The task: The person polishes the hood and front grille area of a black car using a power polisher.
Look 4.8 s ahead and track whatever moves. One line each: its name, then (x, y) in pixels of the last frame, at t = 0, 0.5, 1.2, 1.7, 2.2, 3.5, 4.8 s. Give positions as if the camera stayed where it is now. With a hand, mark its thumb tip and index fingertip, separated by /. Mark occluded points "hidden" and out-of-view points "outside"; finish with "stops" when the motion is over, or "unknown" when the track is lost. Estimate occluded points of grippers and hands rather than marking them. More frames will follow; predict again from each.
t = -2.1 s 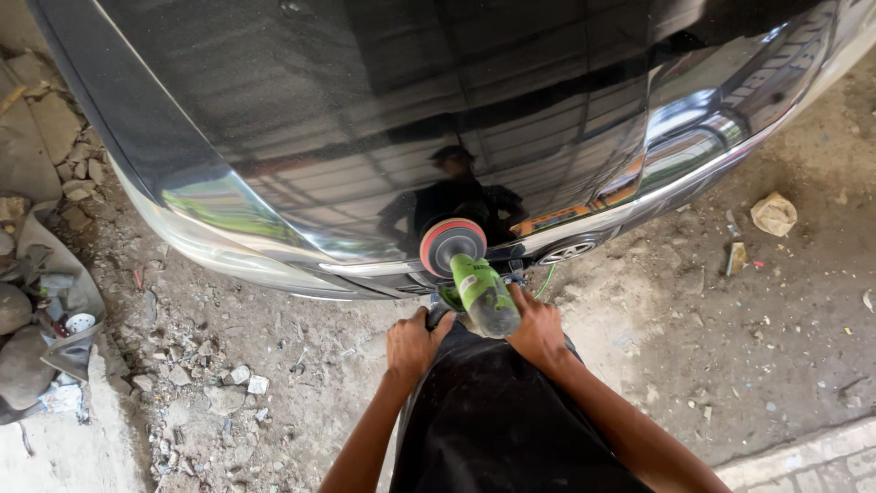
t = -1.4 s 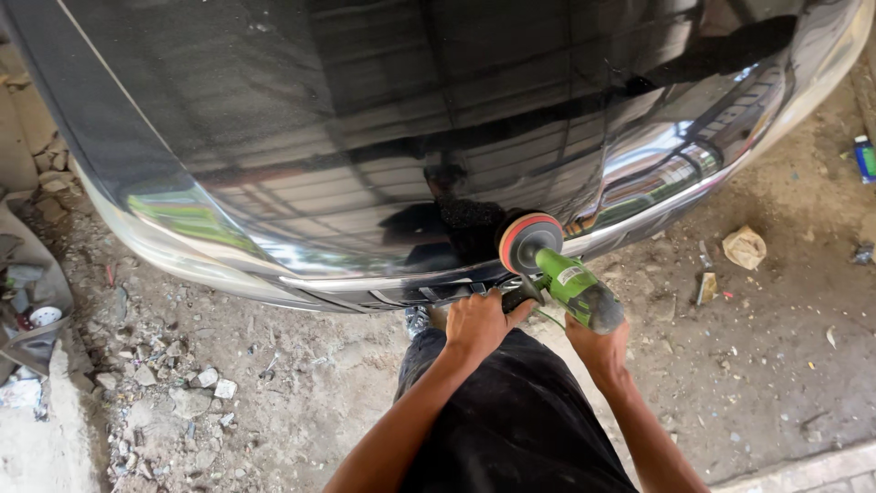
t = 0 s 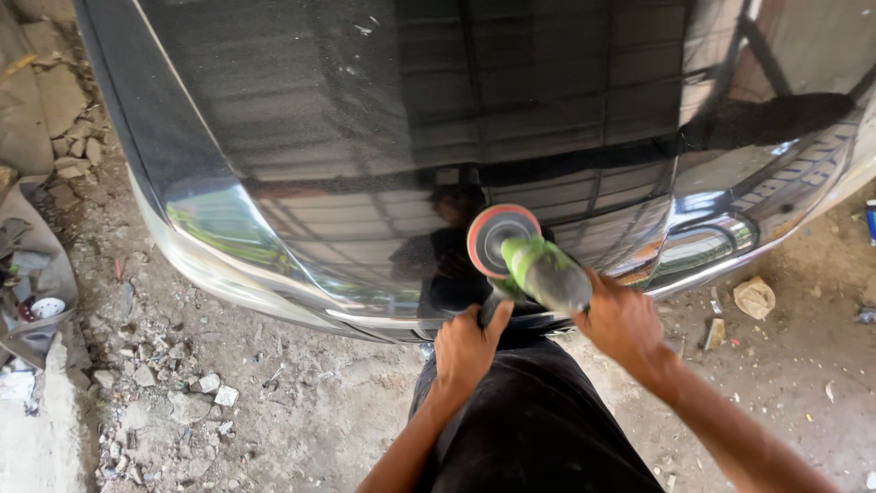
green power polisher with red pad: (527, 260) (554, 298) (547, 343) (559, 344) (613, 280) (631, 201) (589, 345)
left hand: (509, 305)/(484, 321) (526, 343)/(497, 350) (521, 382)/(486, 380) (533, 379)/(496, 373) (588, 318)/(554, 325) (607, 233)/(556, 254) (562, 378)/(518, 375)
right hand: (569, 298)/(579, 269) (587, 344)/(598, 322) (564, 383)/(581, 366) (565, 386)/(583, 375) (627, 318)/(645, 315) (641, 235)/(667, 242) (589, 381)/(599, 373)

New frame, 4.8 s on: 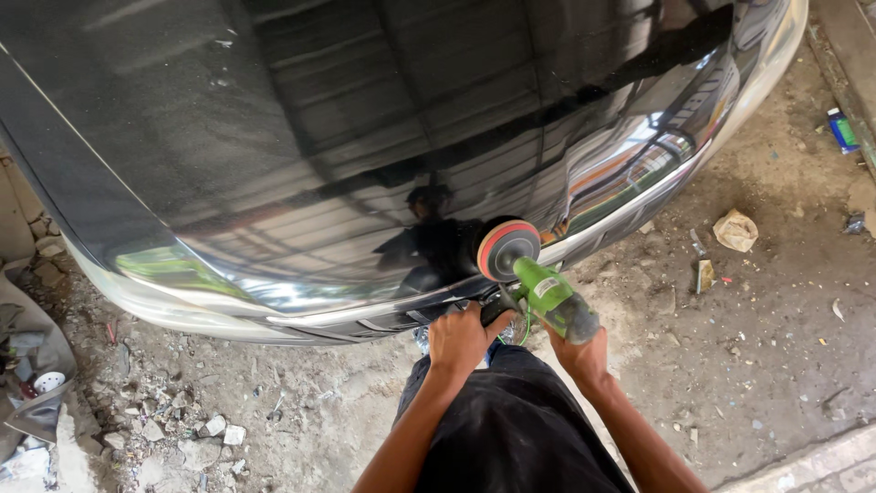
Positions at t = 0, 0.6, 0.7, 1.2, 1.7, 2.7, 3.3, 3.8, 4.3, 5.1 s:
green power polisher with red pad: (537, 281) (424, 302) (429, 291) (525, 207) (569, 77) (524, 152) (539, 183) (510, 212) (422, 180) (464, 270)
left hand: (512, 314)/(474, 323) (407, 338)/(385, 355) (411, 332)/(389, 348) (505, 239)/(480, 259) (553, 109)/(518, 149) (507, 183)/(481, 211) (517, 211)/(479, 233) (467, 248)/(444, 248) (389, 229)/(371, 251) (442, 315)/(422, 336)
right hand: (545, 317)/(554, 308) (453, 341)/(463, 307) (457, 335)/(470, 297) (548, 244)/(561, 221) (586, 106)/(608, 91) (551, 190)/(567, 158) (565, 231)/(579, 227) (531, 268)/(540, 260) (447, 221)/(469, 199) (507, 315)/(509, 278)

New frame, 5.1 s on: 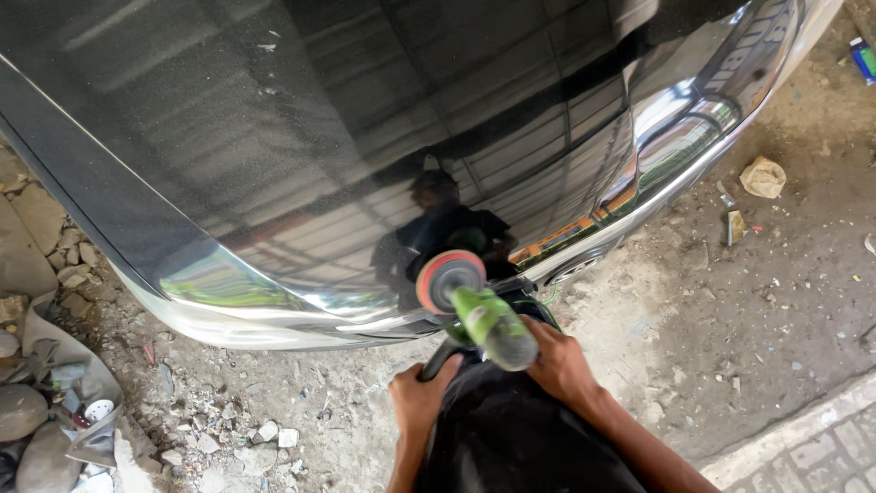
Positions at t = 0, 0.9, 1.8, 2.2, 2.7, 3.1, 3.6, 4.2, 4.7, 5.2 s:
green power polisher with red pad: (475, 310) (450, 321) (430, 309) (488, 287) (477, 281) (451, 268) (446, 239) (476, 218) (449, 308) (463, 308)
left hand: (456, 361)/(438, 381) (430, 367)/(412, 379) (411, 359)/(393, 378) (455, 330)/(435, 337) (449, 324)/(429, 346) (424, 313)/(404, 337) (418, 287)/(396, 320) (443, 261)/(418, 286) (425, 351)/(403, 378) (435, 350)/(411, 374)
right hand: (523, 354)/(522, 316) (489, 355)/(482, 324) (479, 349)/(469, 314) (515, 331)/(523, 322) (508, 321)/(517, 298) (481, 310)/(494, 287) (471, 278)/(490, 261) (500, 259)/(510, 236) (486, 348)/(487, 314) (495, 350)/(499, 330)

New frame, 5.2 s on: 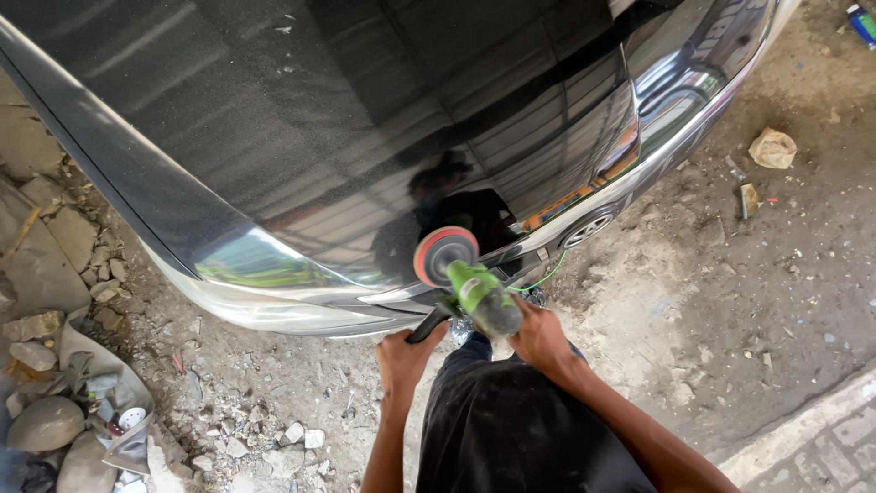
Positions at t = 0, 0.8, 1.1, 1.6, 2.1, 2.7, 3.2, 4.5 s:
green power polisher with red pad: (468, 282) (475, 271) (499, 251) (445, 253) (488, 201) (485, 167) (450, 264) (474, 277)
left hand: (443, 326)/(422, 352) (456, 317)/(435, 343) (474, 295)/(454, 313) (422, 301)/(406, 326) (454, 251)/(437, 278) (447, 214)/(428, 245) (427, 311)/(411, 343) (452, 324)/(435, 351)
right hand: (505, 322)/(507, 301) (518, 312)/(515, 280) (530, 293)/(540, 286) (481, 296)/(495, 269) (518, 245)/(532, 219) (511, 212)/(525, 202) (492, 307)/(497, 270) (519, 321)/(518, 284)

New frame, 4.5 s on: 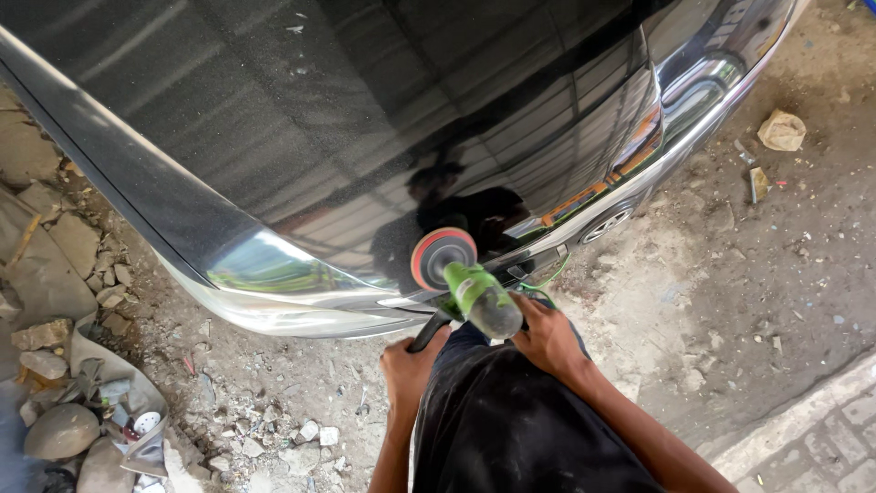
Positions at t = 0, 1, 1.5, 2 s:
green power polisher with red pad: (467, 283) (511, 267) (488, 265) (510, 231)
left hand: (445, 332)/(428, 359) (484, 309)/(462, 330) (465, 307)/(444, 329) (474, 267)/(449, 275)
right hand: (513, 329)/(512, 291) (542, 308)/(543, 301) (514, 305)/(522, 292) (509, 275)/(519, 256)

